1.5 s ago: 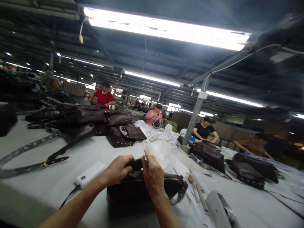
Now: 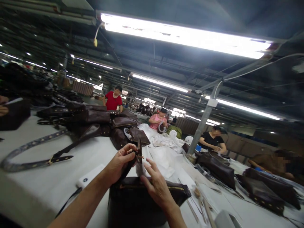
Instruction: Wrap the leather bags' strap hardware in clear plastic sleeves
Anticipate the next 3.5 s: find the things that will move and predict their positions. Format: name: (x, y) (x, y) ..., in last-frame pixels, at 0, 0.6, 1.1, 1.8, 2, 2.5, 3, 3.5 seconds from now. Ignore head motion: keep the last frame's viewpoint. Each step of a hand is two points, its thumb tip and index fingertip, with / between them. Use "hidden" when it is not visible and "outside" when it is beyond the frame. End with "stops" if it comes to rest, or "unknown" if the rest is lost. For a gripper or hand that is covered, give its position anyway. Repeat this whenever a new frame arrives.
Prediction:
dark brown leather bag with studded strap: (140, 204) (142, 201) (140, 204) (155, 162) (154, 185) (160, 198) (153, 176) (139, 189)
left hand: (138, 155)/(137, 151) (121, 144)/(122, 136) (120, 190)/(117, 177) (164, 220)/(168, 213) outside (154, 181)/(150, 179) (155, 199)/(154, 197) outside
right hand: (143, 173)/(140, 165) (148, 171)/(148, 166) (141, 209)/(144, 186) (171, 174)/(168, 171) (175, 190)/(168, 183) (175, 208)/(168, 208) (167, 197)/(158, 182) outside/(158, 202)

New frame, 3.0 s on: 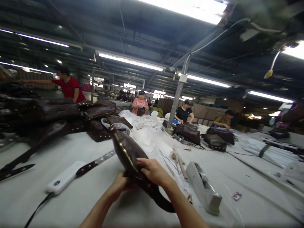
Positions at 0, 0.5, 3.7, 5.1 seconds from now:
dark brown leather bag with studded strap: (131, 158) (118, 173) (116, 171) (119, 174)
left hand: (134, 177)/(134, 175) (131, 205)/(131, 209) (144, 209)/(144, 215) outside
right hand: (143, 172)/(134, 162) (138, 200)/(138, 178) (194, 195)/(192, 199) outside

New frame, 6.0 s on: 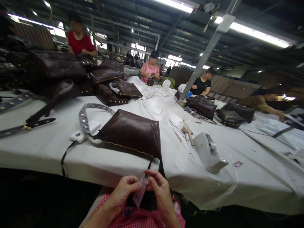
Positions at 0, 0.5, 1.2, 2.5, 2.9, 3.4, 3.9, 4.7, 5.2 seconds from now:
small clear plastic sleeve: (140, 191) (134, 192) (136, 192) (139, 189) (140, 191) (143, 188) (142, 184) (151, 161) (152, 156)
left hand: (143, 184)/(139, 189) (140, 185)/(134, 189) (140, 185)/(135, 190) (144, 180)/(140, 185) (146, 179)/(143, 180) (147, 176)/(144, 174) (150, 170)/(144, 165) (152, 156)/(151, 156) (150, 153)/(150, 152)
right hand: (149, 175)/(147, 172) (146, 166)/(149, 166) (151, 164)/(148, 163) (149, 168)/(149, 167) (148, 168)/(148, 168) (149, 169)/(150, 170) (162, 159)/(158, 155) (161, 162)/(156, 161) (157, 157)/(153, 151)

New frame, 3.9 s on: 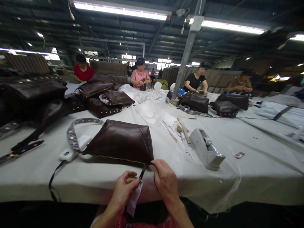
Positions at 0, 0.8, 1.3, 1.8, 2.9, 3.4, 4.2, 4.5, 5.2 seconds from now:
dark brown leather bag with studded strap: (123, 142) (123, 142) (119, 143) (118, 143) (121, 143) (120, 143) (117, 142) stops
small clear plastic sleeve: (134, 198) (143, 170) (143, 164) (139, 164) (144, 165) (144, 165) (138, 171) (138, 173) (141, 168)
left hand: (141, 180)/(136, 176) (144, 165)/(143, 165) (142, 161)/(142, 160) (141, 170)/(139, 160) (145, 168)/(144, 171) (147, 162)/(144, 169) (144, 160)/(142, 170) (146, 160)/(143, 170) (145, 163)/(146, 166)
right hand: (153, 166)/(149, 162) (155, 170)/(148, 170) (149, 165)/(144, 159) (149, 161)/(137, 157) (149, 162)/(148, 167) (151, 162)/(148, 164) (141, 165)/(143, 165) (141, 165)/(142, 165) (212, 145)/(214, 146)

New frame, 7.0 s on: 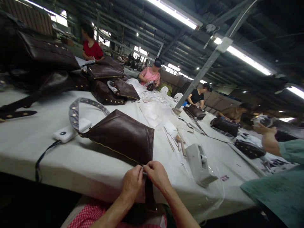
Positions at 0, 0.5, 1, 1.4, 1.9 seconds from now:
left hand: (141, 169)/(144, 174) (140, 170)/(142, 174) (141, 170)/(143, 171) (142, 168)/(142, 169) (139, 172)/(141, 167)
right hand: (146, 166)/(146, 173) (144, 167)/(145, 175) (146, 171)/(144, 176) (144, 171)/(143, 176) (146, 173)/(145, 173)

